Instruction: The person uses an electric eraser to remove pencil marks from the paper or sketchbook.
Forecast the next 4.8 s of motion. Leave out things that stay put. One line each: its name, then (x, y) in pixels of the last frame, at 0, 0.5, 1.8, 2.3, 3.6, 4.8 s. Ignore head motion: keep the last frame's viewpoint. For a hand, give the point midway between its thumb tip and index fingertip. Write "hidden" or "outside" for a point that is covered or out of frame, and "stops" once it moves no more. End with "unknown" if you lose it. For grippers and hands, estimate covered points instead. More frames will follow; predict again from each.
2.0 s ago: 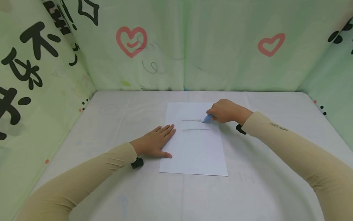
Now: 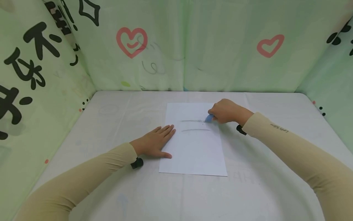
blue electric eraser: (209, 118) (210, 117) (208, 118) (207, 118) (203, 117) (200, 117)
right hand: (219, 118) (219, 118) (218, 117) (217, 117) (214, 116) (211, 115)

